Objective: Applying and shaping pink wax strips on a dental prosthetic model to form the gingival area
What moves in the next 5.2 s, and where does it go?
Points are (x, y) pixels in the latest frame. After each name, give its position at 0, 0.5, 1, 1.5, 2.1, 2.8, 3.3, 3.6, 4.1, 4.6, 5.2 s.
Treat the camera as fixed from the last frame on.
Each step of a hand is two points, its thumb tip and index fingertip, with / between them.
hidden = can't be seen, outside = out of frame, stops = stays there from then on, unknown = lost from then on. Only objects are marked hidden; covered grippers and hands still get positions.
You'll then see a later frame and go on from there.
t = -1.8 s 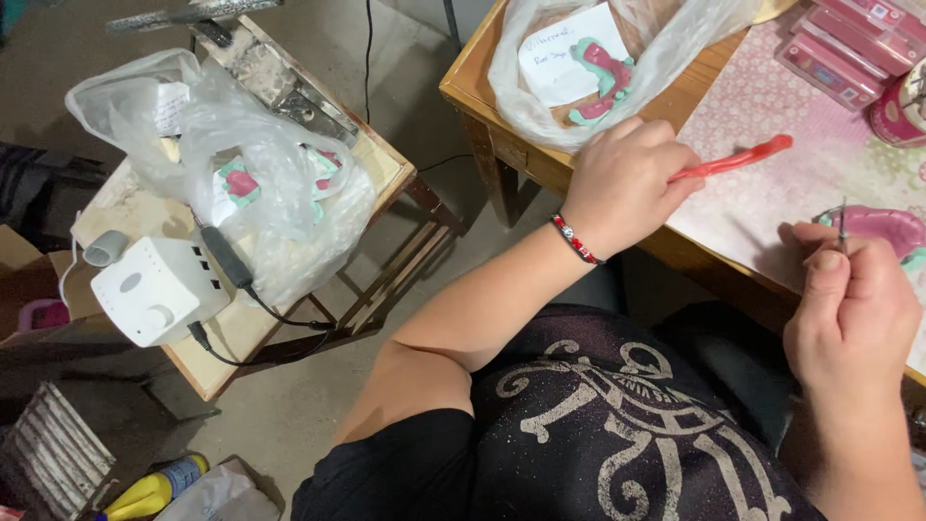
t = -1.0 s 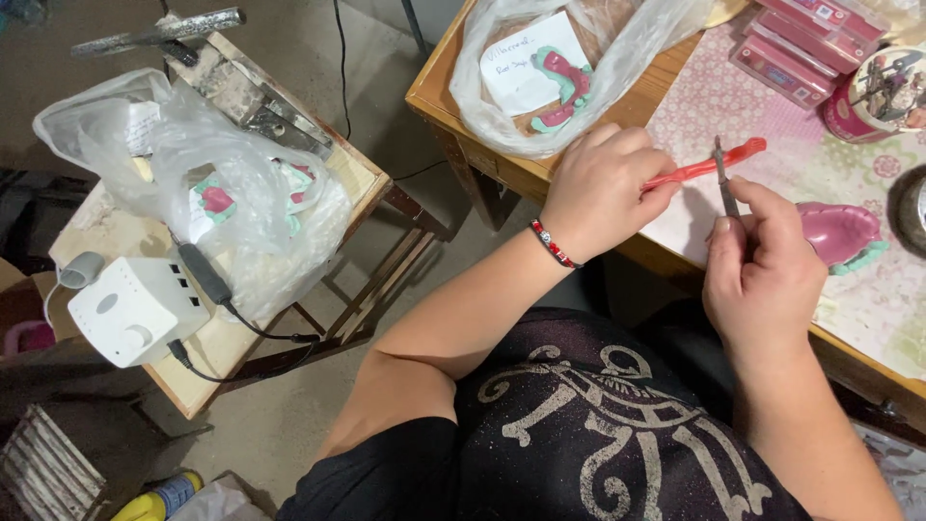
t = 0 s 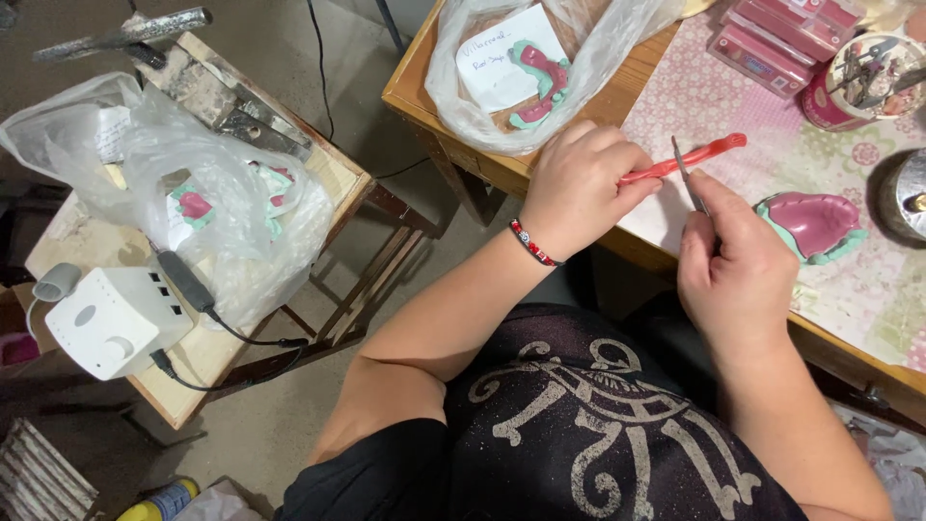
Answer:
long red wax strip: (693, 158) (693, 150) (692, 152) (697, 152) (697, 156) (700, 149) (701, 147) (761, 126) (771, 125) outside outside
short red wax piece: hidden hidden hidden hidden hidden hidden hidden (649, 131) (674, 80) stops
metal scalpel: (690, 185) (679, 181) (680, 180) (685, 185) (688, 183) (689, 179) (683, 176) (684, 175) (921, 288) outside outside
left hand: (660, 182)/(635, 178) (661, 175)/(636, 174) (658, 175)/(637, 176) (657, 168)/(644, 174) (658, 170)/(650, 170) (661, 172)/(652, 171) (662, 176)/(655, 170) (671, 127)/(654, 124) (733, 141)/(699, 121) (829, 179)/(795, 186) outside
right hand: (704, 220)/(695, 177) (700, 228)/(687, 180) (700, 232)/(688, 185) (706, 234)/(689, 197) (713, 233)/(693, 197) (712, 232)/(697, 202) (707, 233)/(695, 202) (698, 231)/(690, 187) outside outside outside

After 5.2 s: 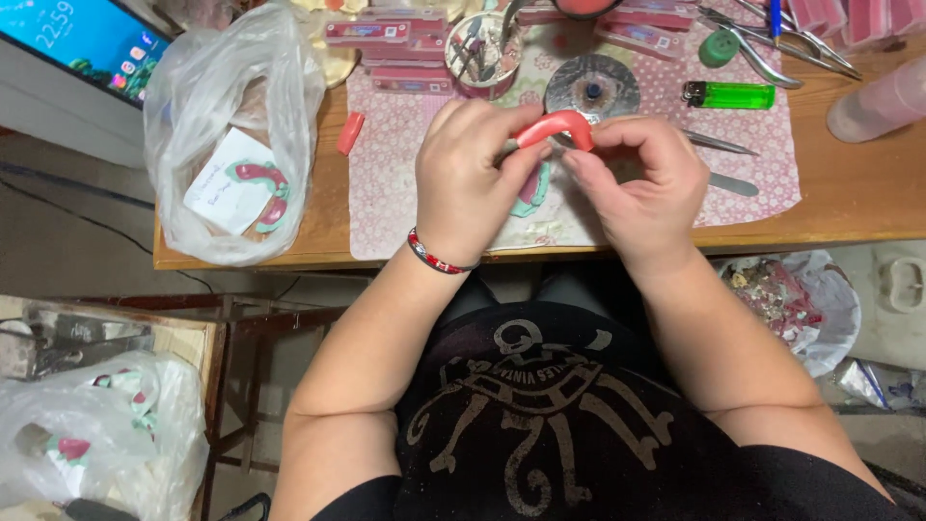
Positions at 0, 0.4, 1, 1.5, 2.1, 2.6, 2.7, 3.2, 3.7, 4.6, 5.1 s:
long red wax strip: (558, 123) (559, 127) (560, 130) (557, 136) (558, 154) (552, 157) (551, 157) (555, 157) (551, 165) (552, 170) (611, 81)
left hand: (547, 141)/(537, 120) (551, 142)/(538, 121) (544, 138)/(534, 132) (536, 147)/(534, 141) (552, 159)/(541, 153) (549, 161)/(540, 159) (547, 160)/(540, 158) (557, 165)/(543, 144) (557, 174)/(554, 144) (545, 178)/(549, 157) (545, 191)/(524, 144)
right hand: (570, 149)/(595, 143) (566, 148)/(587, 144) (567, 147)/(585, 147) (573, 148)/(586, 139) (571, 158)/(592, 147) (565, 160)/(584, 153) (563, 159)/(584, 155) (567, 158)/(594, 152) (571, 167)/(583, 148) (554, 178)/(562, 157) (636, 89)/(646, 99)

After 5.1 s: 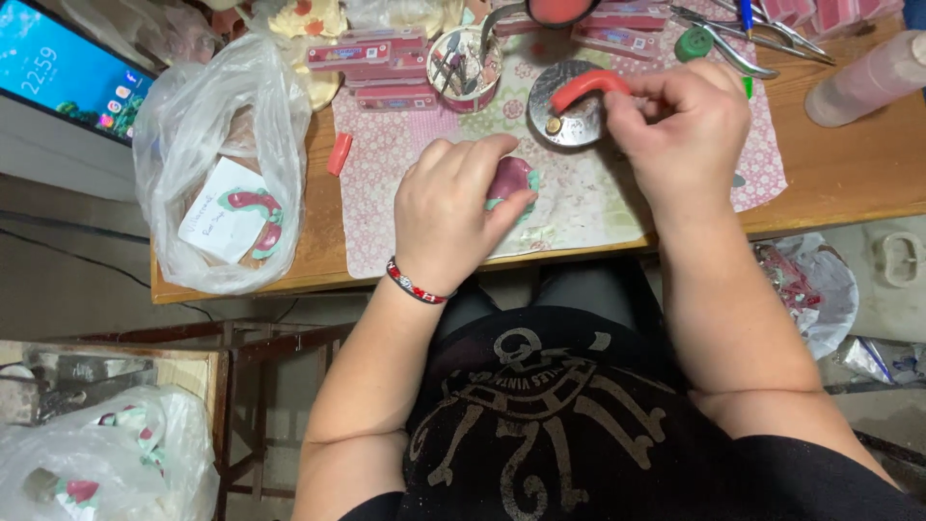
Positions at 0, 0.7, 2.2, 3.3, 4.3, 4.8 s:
long red wax strip: (589, 81) (593, 72) (552, 70) (575, 86) (506, 159) (511, 158)
left hand: (533, 194)/(508, 149) (534, 236)/(509, 153) (538, 105)/(530, 87) (455, 158)/(448, 145) (495, 191)/(492, 154) (501, 182)/(490, 146)
right hand: (615, 87)/(625, 96) (624, 80)/(634, 90) (611, 84)/(611, 78) (601, 96)/(621, 107) (521, 160)/(532, 138) (524, 164)/(528, 153)

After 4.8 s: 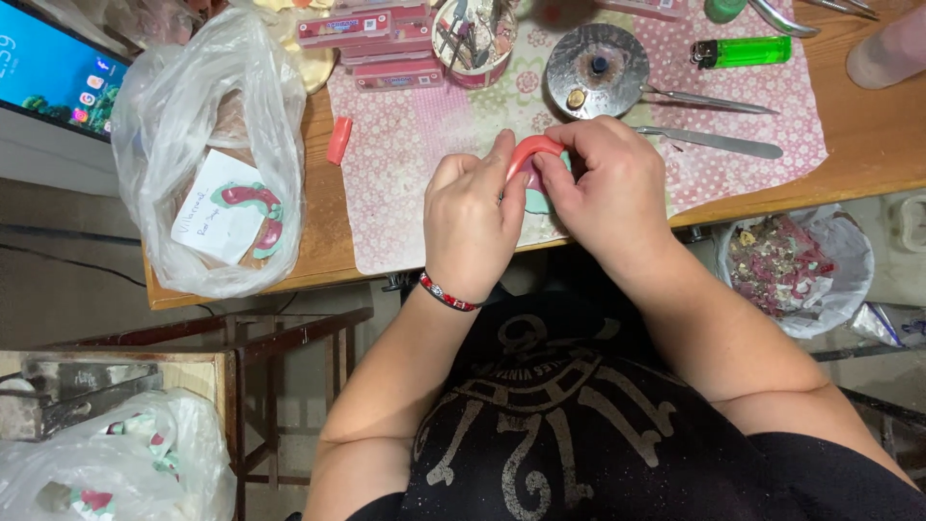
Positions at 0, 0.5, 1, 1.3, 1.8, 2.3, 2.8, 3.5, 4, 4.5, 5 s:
long red wax strip: (531, 146) (530, 143) (528, 144) (527, 148) (529, 144) (531, 142) (509, 152) (528, 202) stops
left hand: (520, 173)/(508, 134) (518, 172)/(511, 137) (522, 171)/(514, 138) (527, 179)/(513, 125) (534, 151)/(530, 128) (538, 151)/(533, 134) (538, 227)/(485, 123) (533, 240)/(518, 205) (521, 205)/(529, 182) (522, 201)/(529, 173) (523, 201)/(528, 171)
right hand: (544, 151)/(549, 140) (542, 151)/(554, 144) (542, 149)/(552, 144) (548, 167)/(560, 135) (545, 149)/(569, 151) (546, 149)/(569, 152) (536, 150)/(543, 116) (577, 161)/(557, 166) (547, 205)/(544, 189) (537, 208)/(544, 198) (540, 206)/(547, 199)

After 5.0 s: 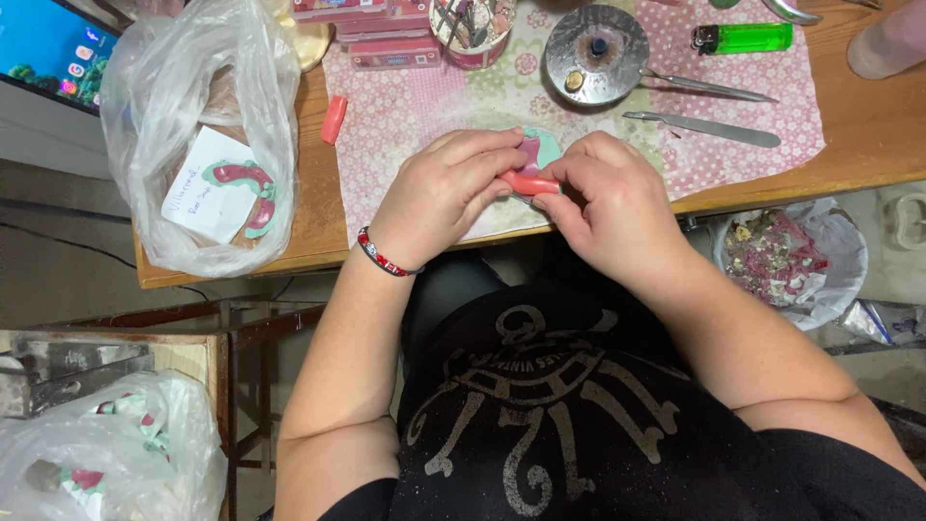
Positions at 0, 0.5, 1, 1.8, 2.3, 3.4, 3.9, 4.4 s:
long red wax strip: (530, 184) (526, 181) (522, 179) (526, 184) (526, 184) (514, 187) (523, 188) (456, 197)
green dental model with pink base plate: (532, 159) (530, 157) (529, 157) (531, 160) (529, 161) (516, 172) (513, 172) (431, 186)
left hand: (520, 184)/(526, 154) (525, 184)/(527, 156) (526, 184)/(524, 158) (523, 187)/(524, 162) (522, 185)/(524, 160) (514, 211)/(511, 143) (515, 218)/(494, 145) (450, 226)/(404, 138)
right hand: (538, 191)/(545, 183) (520, 187)/(532, 178) (517, 183)/(528, 180) (517, 195)/(539, 185) (537, 199)/(547, 179) (542, 209)/(553, 131) (538, 196)/(569, 107) (485, 197)/(517, 82)

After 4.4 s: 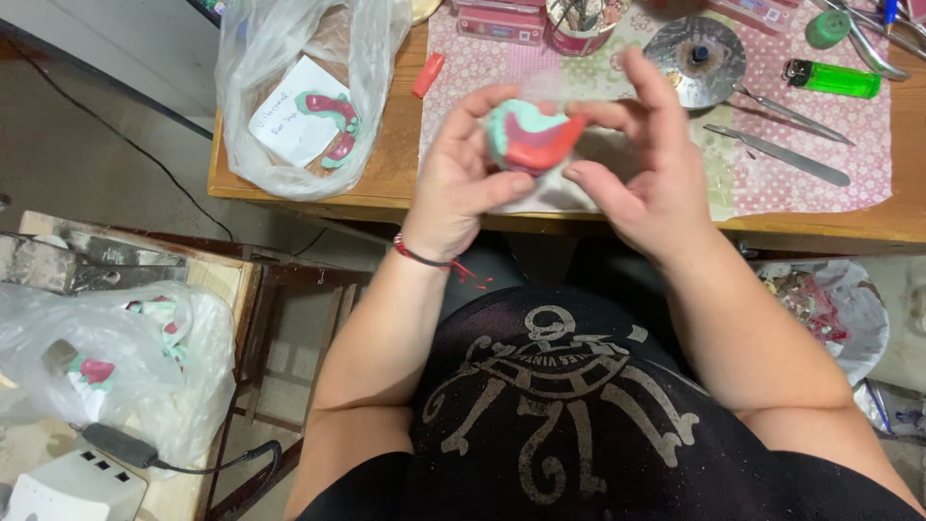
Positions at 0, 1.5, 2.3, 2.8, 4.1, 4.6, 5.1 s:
long red wax strip: (544, 158) (416, 118) (472, 79) (470, 83) (454, 98) (462, 80) (459, 79)
green dental model with pink base plate: (531, 137) (401, 122) (468, 94) (465, 96) (453, 110) (439, 95) (431, 90)
translucent alcohol torch bottle: outside outside (534, 142) (539, 145) (556, 129) (534, 142) (530, 136)
left hand: (532, 184)/(509, 93) (429, 175)/(374, 83) (481, 121)/(443, 58) (467, 127)/(440, 62) (445, 148)/(442, 70) (472, 136)/(402, 72) (467, 134)/(395, 73)
right hand: (566, 167)/(632, 59) outside (504, 181)/(541, 105) (504, 171)/(545, 109) (529, 151)/(562, 101) (510, 170)/(550, 99) (504, 169)/(538, 104)

